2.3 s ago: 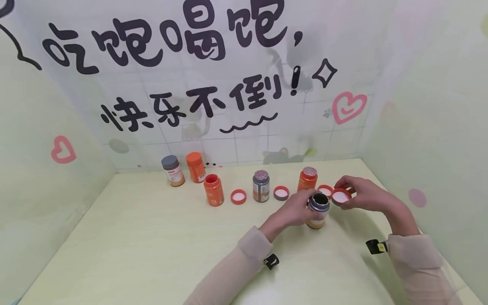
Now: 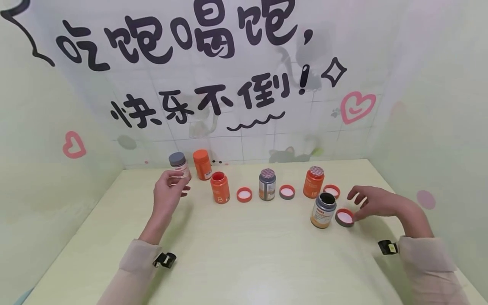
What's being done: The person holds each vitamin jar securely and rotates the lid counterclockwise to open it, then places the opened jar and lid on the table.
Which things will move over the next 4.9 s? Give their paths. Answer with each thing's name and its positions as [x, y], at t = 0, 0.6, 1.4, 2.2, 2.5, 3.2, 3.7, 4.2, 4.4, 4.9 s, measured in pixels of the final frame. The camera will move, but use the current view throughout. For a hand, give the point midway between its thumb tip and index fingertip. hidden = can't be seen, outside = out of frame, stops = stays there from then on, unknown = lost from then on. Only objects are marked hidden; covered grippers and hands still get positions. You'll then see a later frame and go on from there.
gray foil-sealed vitamin jar with white label: [181, 170] [181, 170] [182, 172] [179, 173] [190, 183] [240, 204] [252, 214] [257, 218] [258, 220] [259, 222]
gray lid with red and white inside: [177, 158] [177, 158] [177, 159] [181, 158] [196, 168] [247, 192] [263, 204] [269, 207] [271, 209] [271, 211]
left hand: [178, 175] [165, 168] [174, 162] [178, 164] [194, 175] [246, 200] [259, 213] [263, 219] stops
right hand: [343, 209] [335, 198] [291, 209] [271, 217] [269, 216] [255, 207] stops

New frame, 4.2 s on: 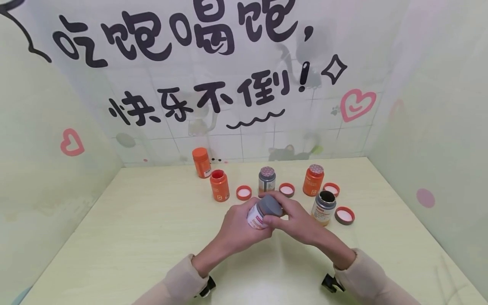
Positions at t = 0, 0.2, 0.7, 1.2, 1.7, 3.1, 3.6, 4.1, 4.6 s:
right hand: [253, 206] [252, 208] [255, 207] [258, 211] [262, 217] stops

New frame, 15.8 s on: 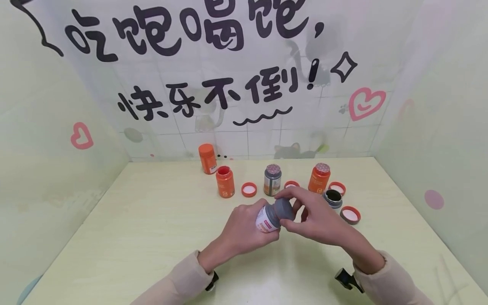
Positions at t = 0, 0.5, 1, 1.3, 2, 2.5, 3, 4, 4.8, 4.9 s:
gray foil-sealed vitamin jar with white label: [266, 219] [262, 209] [256, 201] [263, 202] [273, 208] stops
gray lid with red and white inside: [284, 209] [295, 198] [296, 199] [297, 199] [304, 197] [304, 197] [299, 200] [295, 210] [296, 215] [295, 216]
left hand: [269, 221] [267, 210] [258, 195] [264, 195] [272, 201] [271, 202] [256, 192] [210, 169] [199, 163] [199, 163]
right hand: [272, 210] [283, 200] [286, 200] [286, 199] [290, 197] [290, 198] [288, 202] [282, 209] [282, 214] [283, 215]

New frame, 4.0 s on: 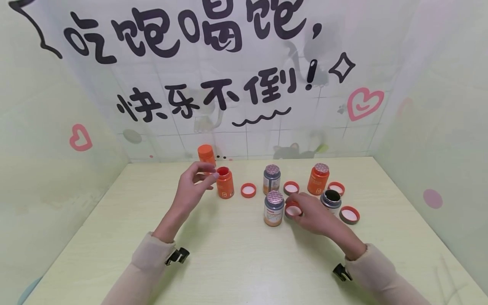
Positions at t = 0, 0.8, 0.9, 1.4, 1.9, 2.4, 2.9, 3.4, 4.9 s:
orange vitamin jar with orange lid: [207, 157] [207, 157] [207, 157] [207, 157] [207, 157] [209, 160] [203, 159] [199, 164] [258, 210]
left hand: [209, 170] [198, 164] [198, 164] [191, 161] [193, 157] [200, 156] [194, 154] [193, 155] [259, 213]
right hand: [281, 210] [281, 214] [282, 215] [282, 215] [281, 209] [282, 205] [273, 209] [264, 216] [255, 213]

